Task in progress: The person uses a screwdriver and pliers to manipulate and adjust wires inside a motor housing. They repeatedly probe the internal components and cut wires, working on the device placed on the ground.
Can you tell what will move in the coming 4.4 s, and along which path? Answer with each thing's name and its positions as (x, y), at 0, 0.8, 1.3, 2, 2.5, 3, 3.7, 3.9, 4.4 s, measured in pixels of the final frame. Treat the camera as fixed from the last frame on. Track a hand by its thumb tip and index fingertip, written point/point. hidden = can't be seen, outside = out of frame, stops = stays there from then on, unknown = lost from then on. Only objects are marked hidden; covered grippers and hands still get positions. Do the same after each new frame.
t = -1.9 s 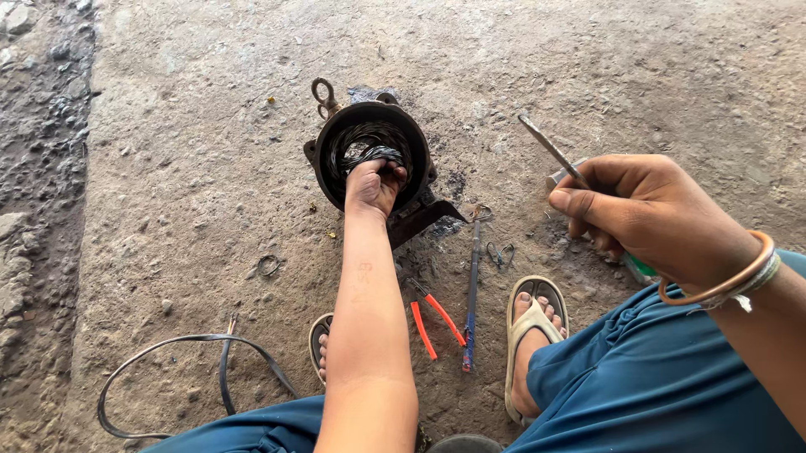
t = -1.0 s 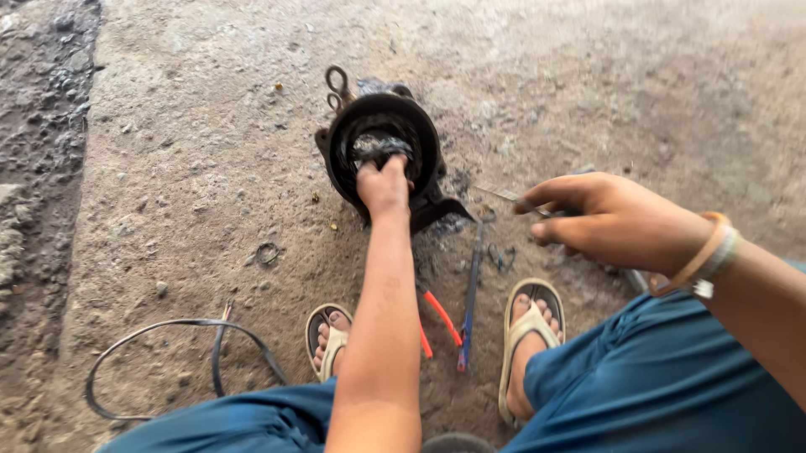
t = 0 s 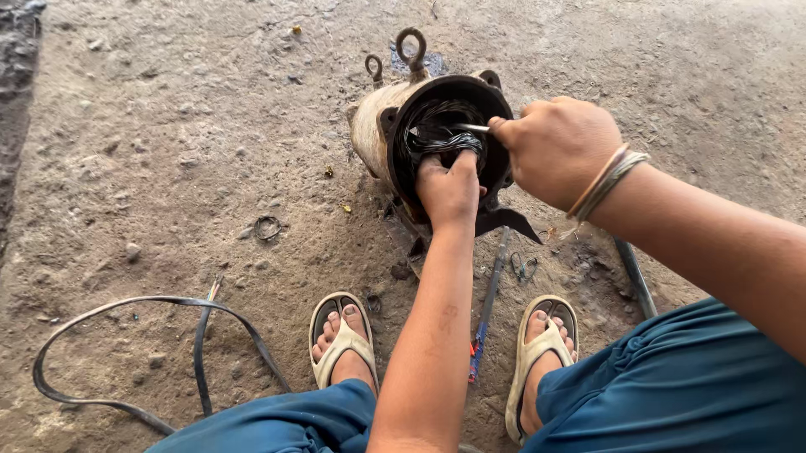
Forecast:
green-handled screwdriver: (494, 130) (495, 138) (462, 138) (492, 124) (509, 117) (501, 97) (503, 101) stops
left hand: (469, 147)/(470, 150) (472, 147)/(472, 149) (471, 146)/(471, 150) (470, 147)/(470, 142) (468, 146)/(467, 141) (458, 147)/(454, 159) (447, 157)/(443, 155) stops
right hand: (510, 139)/(501, 130) (518, 148)/(496, 136) (479, 148)/(455, 134) (520, 131)/(505, 123) (539, 120)/(522, 116) (513, 88)/(497, 85) (514, 101)/(513, 98) (516, 99)/(518, 99) (515, 103)/(519, 103)

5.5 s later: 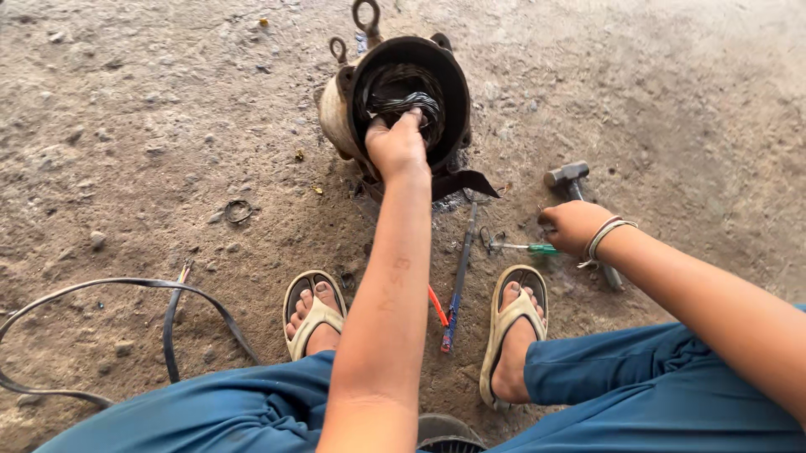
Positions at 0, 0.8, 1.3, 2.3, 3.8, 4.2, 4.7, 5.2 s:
green-handled screwdriver: (526, 248) (520, 226) (521, 225) (530, 221) stops
orange-handled metal snips: (433, 299) (433, 299) (433, 299) (433, 299) (469, 174) (461, 170) (448, 166) (439, 155)
left hand: (416, 104)/(405, 96) (433, 99)/(421, 96) (428, 107)/(419, 109) (415, 121)/(413, 122) (472, 195)/(476, 197) (464, 193)/(470, 194) (456, 187)/(461, 185) (440, 166)/(449, 164)
right hand: (551, 237)/(548, 224) (524, 244)/(520, 229) (522, 230)/(517, 215) (460, 272)/(455, 265) (475, 174)/(481, 190) (471, 175)/(468, 185) (468, 166)/(467, 182) (470, 169)/(439, 178)

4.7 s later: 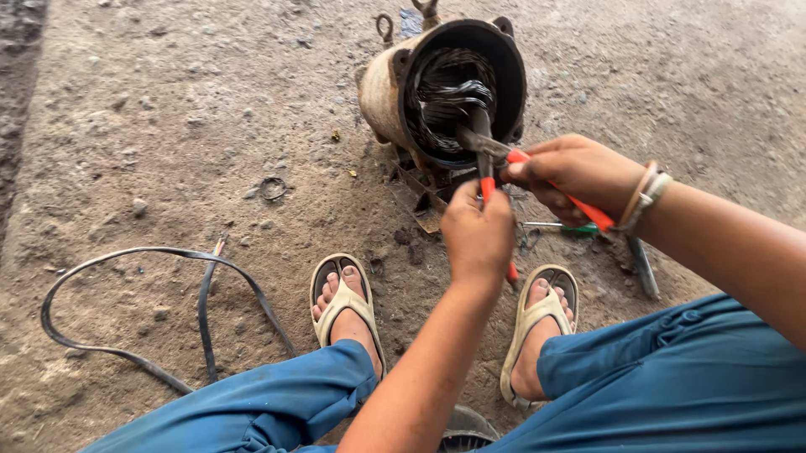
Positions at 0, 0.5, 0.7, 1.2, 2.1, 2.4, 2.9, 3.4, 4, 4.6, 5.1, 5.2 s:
orange-handled metal snips: (499, 169) (488, 156) (489, 157) (485, 159) (494, 180) (520, 211) (577, 200) (618, 203) (652, 186) (645, 194) (637, 192) (635, 193)
left hand: (501, 190)/(504, 187) (483, 166)/(492, 163) (485, 166)/(492, 165) (483, 168)/(480, 161) (455, 158)/(458, 156) (458, 118)/(458, 112) (438, 131)/(443, 123) (519, 152)/(511, 148) (600, 219)/(593, 180) (473, 118)/(474, 121) (455, 97)/(458, 103) (456, 97)/(458, 104)
right hand: (516, 168)/(512, 185) (522, 173)/(483, 179) (541, 177)/(480, 190) (542, 202)/(468, 208) (528, 239)/(485, 231) (540, 269)/(500, 227) (582, 292)/(523, 235) (596, 303)/(544, 236) (594, 275)/(563, 225) (605, 309)/(527, 222) (604, 304)/(525, 230) (604, 302)/(526, 232)

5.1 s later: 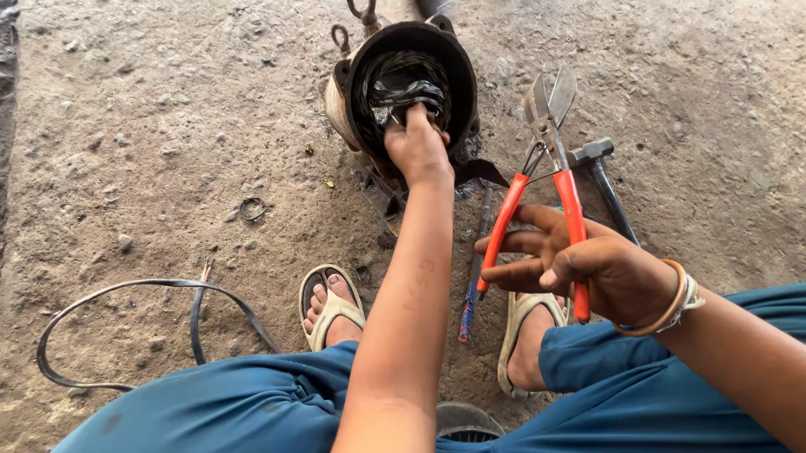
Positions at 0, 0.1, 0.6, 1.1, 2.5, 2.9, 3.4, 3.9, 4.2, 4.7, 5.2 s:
orange-handled metal snips: (544, 174) (543, 175) (535, 188) (529, 194) (457, 169) (451, 169) (451, 163) (460, 147) (471, 124) (482, 109) (405, 91)
motor housing with eye bolts: (405, 93) (405, 93) (405, 93) (405, 93) (405, 93) (405, 93) (405, 93) (405, 93) (405, 93) (405, 93) (381, 67)
left hand: (417, 101)/(421, 107) (418, 101)/(421, 107) (416, 102)/(419, 107) (418, 99)/(421, 114) (439, 184)/(466, 192) (437, 182)/(463, 189) (438, 178)/(462, 185) (446, 159)/(467, 156) (474, 134)/(488, 128) (389, 115)/(386, 137) unknown
right hand: (558, 283)/(487, 221) (558, 281)/(488, 223) (559, 291)/(487, 232) (557, 296)/(486, 238) (502, 223)/(447, 219) (493, 221)/(442, 217) (493, 215)/(445, 211) (499, 176)/(455, 184) (516, 135)/(484, 157) (528, 121)/(491, 131) (446, 113)/(419, 117)

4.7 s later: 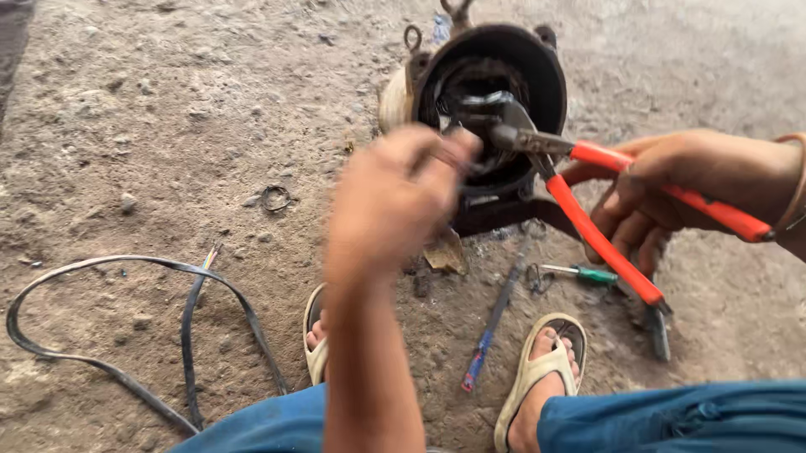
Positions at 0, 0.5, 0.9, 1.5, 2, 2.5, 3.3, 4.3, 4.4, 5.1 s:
orange-handled metal snips: (564, 164) (482, 123) (508, 152) (628, 137) (647, 207) (552, 221) (528, 208) (509, 178) (504, 176) (524, 167)
motor housing with eye bolts: (481, 107) (455, 79) (437, 60) (471, 147) (482, 143) (530, 175) (530, 175) (460, 151) (458, 148) (480, 151)
right hand: (621, 196)/(563, 186) (527, 162)/(488, 153) (593, 214)/(549, 201) (730, 304)/(670, 254) (734, 347)/(663, 293) (666, 261)/(603, 243) (591, 214)/(570, 218) (575, 135)/(524, 145) (569, 131)/(518, 141) (604, 238)/(618, 67)

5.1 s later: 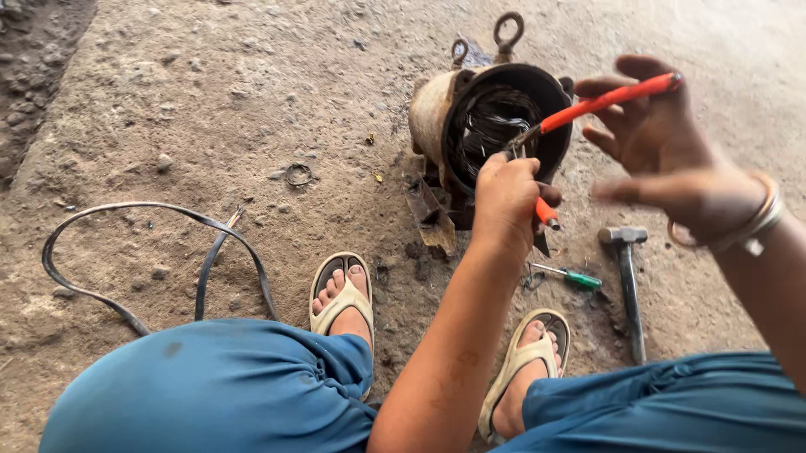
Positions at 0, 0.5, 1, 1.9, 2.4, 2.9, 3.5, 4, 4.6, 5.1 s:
orange-handled metal snips: (534, 146) (535, 122) (566, 78) (573, 77) (557, 74) (594, 119) (582, 246) (555, 332) (551, 333) (546, 335)
motor housing with eye bolts: (497, 131) (495, 125) (472, 132) stops
bundle of dark winding wires: (504, 126) (504, 126) (504, 126) (504, 126) (504, 126) (504, 126) (504, 126) (507, 143) (510, 142) (474, 119)
left hand: (531, 155)/(533, 154) (509, 141)/(494, 100) (568, 130)/(583, 12) (579, 107)/(600, 30) (583, 88)/(592, 50) (678, 39)/(671, 46) (543, 91)/(522, 127) (486, 138)/(504, 136) (492, 136)/(485, 152) (460, 112)/(451, 120)
right hand: (596, 196)/(619, 56) (521, 161)/(638, 18) (568, 74)/outside (590, 65)/outside (595, 30)/(612, 19) (759, 38)/(780, 18) (697, 311)/(656, 314) (597, 383)/(579, 381) (564, 387)/(561, 386) (553, 398)/(554, 396)

